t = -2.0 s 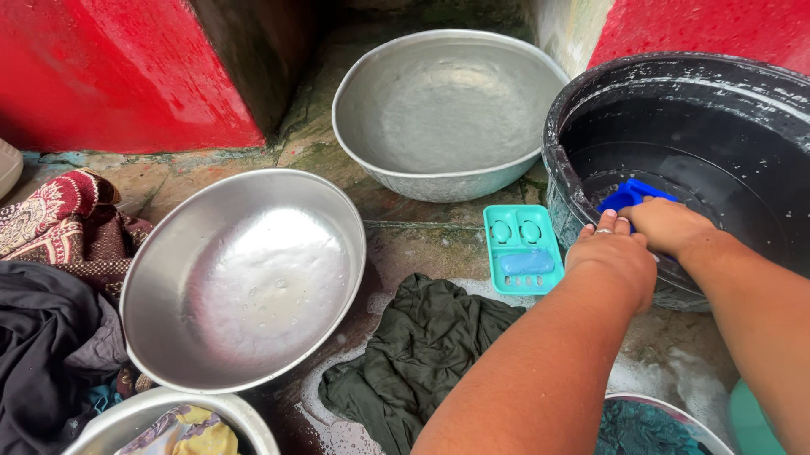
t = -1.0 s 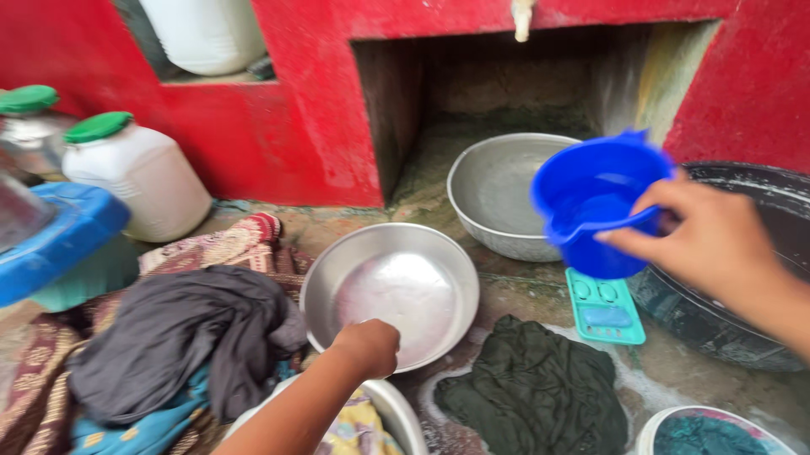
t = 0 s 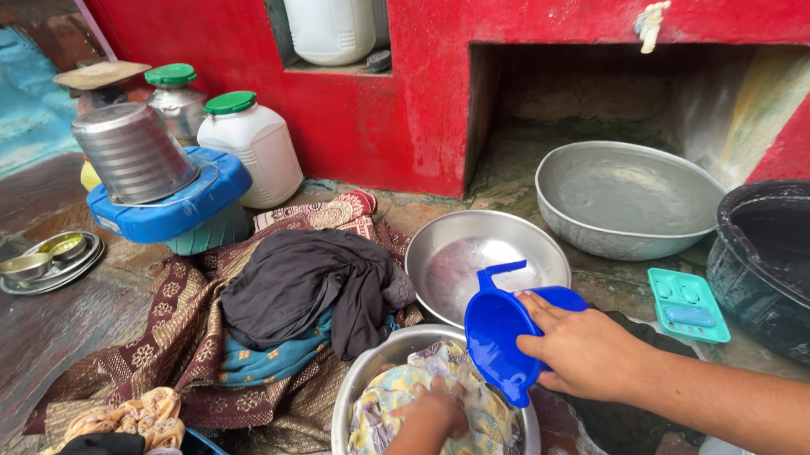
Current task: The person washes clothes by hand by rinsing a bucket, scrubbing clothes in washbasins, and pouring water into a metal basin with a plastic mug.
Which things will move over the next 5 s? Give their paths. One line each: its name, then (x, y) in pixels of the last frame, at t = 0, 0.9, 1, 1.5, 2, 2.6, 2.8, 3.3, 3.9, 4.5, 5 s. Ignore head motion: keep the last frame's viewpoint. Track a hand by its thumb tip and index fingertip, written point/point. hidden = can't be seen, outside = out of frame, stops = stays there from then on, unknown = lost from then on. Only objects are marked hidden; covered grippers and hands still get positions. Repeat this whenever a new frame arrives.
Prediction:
blue plastic mug: (513, 337) (511, 337) (519, 328) (564, 317) (586, 357) (584, 387) (588, 378) (598, 396) (580, 340) (582, 353) (586, 348)
yellow floral cloth: (430, 402) (431, 401) (432, 394) (452, 379) (466, 403) (459, 408) (459, 408) (459, 408) (459, 408) (459, 408) (390, 408)
peach floral cloth: hidden hidden hidden (525, 430) (552, 451) (532, 443) (522, 432) (528, 436) (534, 450) (527, 426) (462, 424)
wide-rimmed steel basin: (434, 404) (434, 404) (434, 404) (434, 404) (434, 404) (434, 404) (434, 404) (434, 404) (434, 404) (434, 404) (431, 433)
left hand: (460, 426)/(460, 390) (439, 431)/(450, 401) (441, 427)/(448, 394) (470, 408)/(459, 382) (483, 451)/(446, 427) (532, 451)/(519, 430) (526, 420)/(499, 415) outside/(547, 425) outside/(485, 394) outside/(518, 398) outside/(455, 406)
right hand: (544, 380)/(523, 342) (544, 372)/(533, 337) (548, 369)/(540, 332) (584, 356)/(589, 319) (627, 400)/(609, 363) (638, 419)/(601, 388) (634, 422)/(598, 393) (660, 441)/(610, 410) (599, 387)/(577, 369) (617, 401)/(583, 373) (631, 399)/(609, 360)

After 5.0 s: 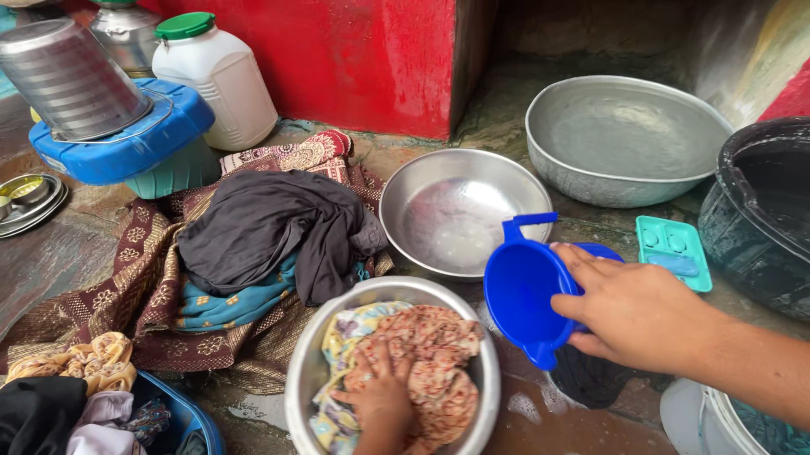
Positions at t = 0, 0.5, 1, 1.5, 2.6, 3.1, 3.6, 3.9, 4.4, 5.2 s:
blue plastic mug: (538, 296) (623, 235) outside (791, 242) (773, 229) (797, 97) (656, 51) (591, 87) (558, 117) (532, 109)
yellow floral cloth: (347, 354) (316, 324) (316, 324) (316, 324) (316, 324) (316, 324) hidden hidden hidden hidden
peach floral cloth: (424, 369) (361, 331) (361, 331) (361, 331) (361, 331) (361, 331) hidden hidden hidden hidden
wide-rimmed steel basin: (392, 377) (344, 314) (344, 314) (344, 314) (344, 314) (344, 314) (344, 314) (344, 314) (344, 314) hidden
left hand: (414, 432)/(412, 353) (466, 297)/(454, 284) (618, 300)/(620, 291) (641, 269)/(645, 266) (588, 265)/(597, 250) (559, 259)/(569, 235) (476, 200)/(491, 175) (456, 186)/(461, 153) (515, 186)/(508, 174) (517, 173)/(506, 165)
right hand: (577, 348)/(559, 309) (623, 224)/(644, 201) (794, 181)/outside (762, 250)/(795, 242) (757, 234)/(773, 239) (809, 97)/outside (653, 16)/outside (561, 89)/(594, 59) (536, 153)/(534, 127) (515, 144)/(513, 141)

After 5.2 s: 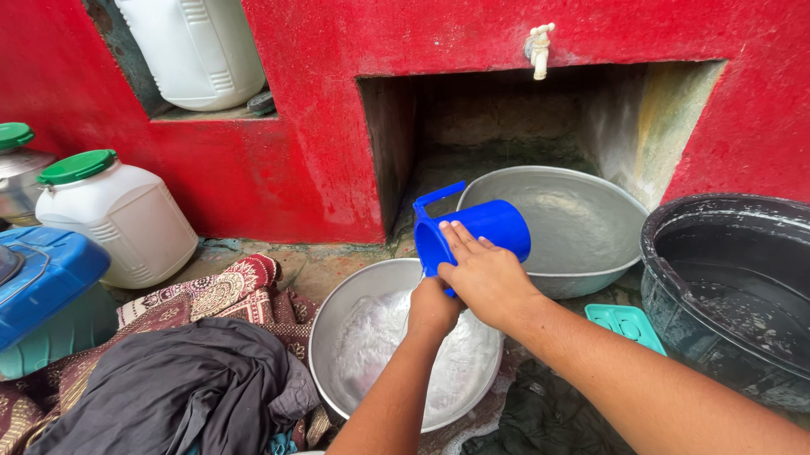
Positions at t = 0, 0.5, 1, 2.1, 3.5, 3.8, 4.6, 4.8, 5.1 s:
blue plastic mug: (472, 239) (462, 208) (488, 193) outside (727, 280) (706, 191) (500, 239) (488, 252) (480, 243)
left hand: (471, 301)/(457, 289) (455, 273)/(450, 273) (466, 256)/(459, 250) (566, 372)/(573, 367) (702, 349)/(728, 316) (610, 338)/(621, 316) (431, 291)/(430, 290) (441, 286)/(440, 284) (447, 296)/(437, 274)
right hand: (461, 280)/(458, 275) (443, 273)/(427, 267) (457, 228)/(479, 219) (782, 322)/outside (766, 269)/(765, 270) (744, 193)/(749, 192) (493, 268)/(506, 257) (483, 287)/(494, 274) (482, 301)/(486, 288)

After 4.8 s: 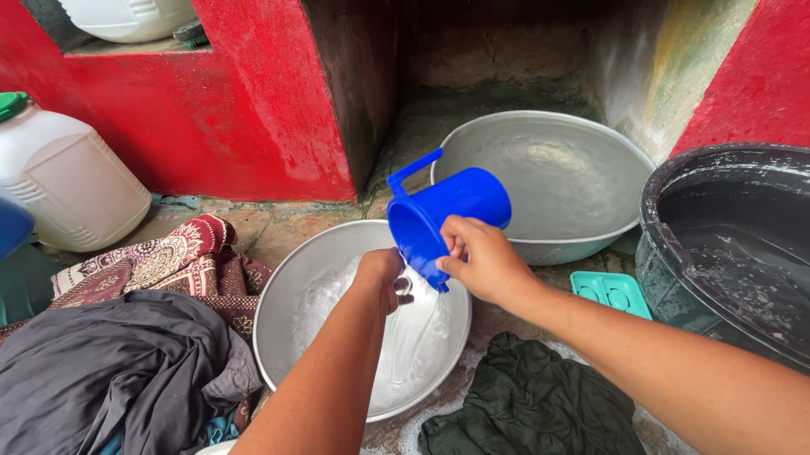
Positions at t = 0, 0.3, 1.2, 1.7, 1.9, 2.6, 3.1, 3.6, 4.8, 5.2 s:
blue plastic mug: (447, 220) (434, 209) (767, 193) outside outside (640, 166) (576, 188) (546, 214) (456, 194) (408, 205)
left hand: (400, 257)/(403, 254) (403, 271)/(396, 242) (632, 298)/(656, 257) (713, 347)/(765, 311) (715, 357)/(764, 315) (638, 363)/(658, 331) (521, 270)/(523, 238) (512, 294)/(514, 269) (395, 279)/(388, 285) (380, 246)/(378, 251)
right hand: (439, 264)/(453, 248) (435, 282)/(439, 268) (777, 217)/outside outside (776, 240)/(807, 239) (617, 208)/(641, 199) (566, 233)/(569, 218) (542, 227)/(553, 216) (459, 227)/(473, 217) (437, 265)/(436, 254)

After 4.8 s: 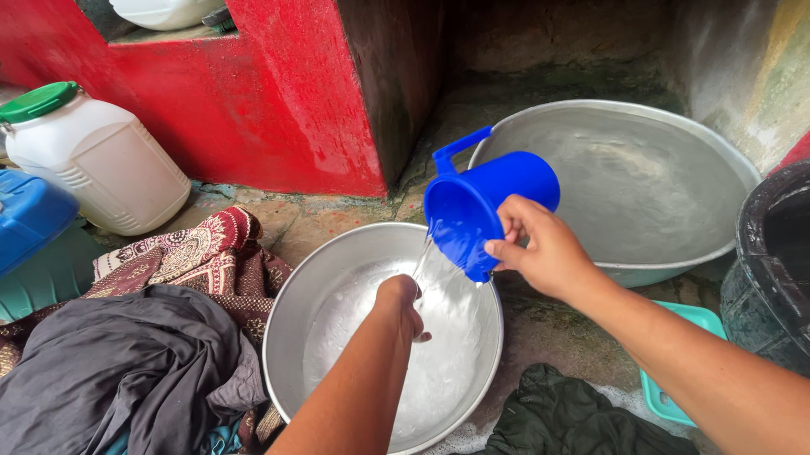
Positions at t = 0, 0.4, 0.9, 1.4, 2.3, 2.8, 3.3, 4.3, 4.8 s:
blue plastic mug: (487, 206) (428, 219) (594, 175) (612, 213) (517, 177) (482, 178) (431, 210) (556, 203) (520, 191)
left hand: (416, 294)/(409, 297) (398, 259)/(398, 262) (471, 280)/(472, 245) (529, 290)/(541, 250) (447, 263)/(449, 265) (407, 278)/(401, 273) (413, 260)/(405, 248) (491, 311)/(506, 287) (493, 354)/(502, 326)
right hand: (489, 247)/(507, 235) (459, 292)/(459, 280) (550, 226)/(572, 221) (583, 254)/(596, 239) (550, 190)/(569, 181) (475, 239)/(492, 228) (451, 286)/(457, 275) (572, 223)/(585, 218) (550, 215)/(569, 206)

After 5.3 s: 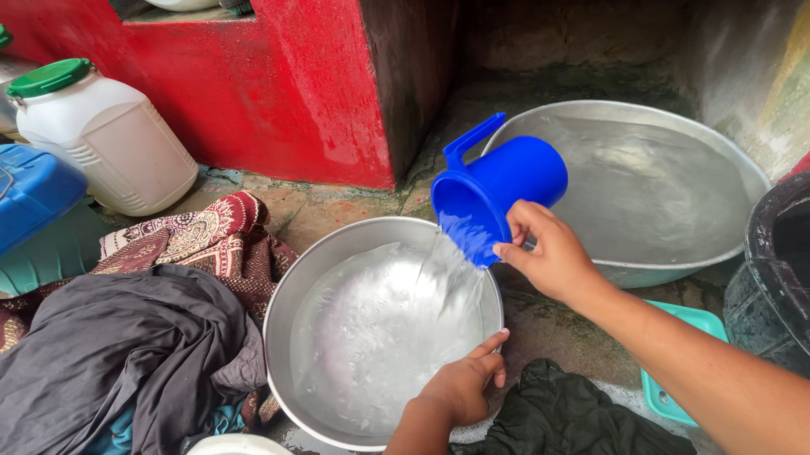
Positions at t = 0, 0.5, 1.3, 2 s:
blue plastic mug: (496, 192) (443, 246) (615, 195) hidden
left hand: (480, 402)/(492, 386) (496, 398)/(498, 385) (460, 444)/(487, 432) unknown
right hand: (497, 250)/(516, 238) (479, 308)/(478, 301) (622, 199)/(604, 213) unknown

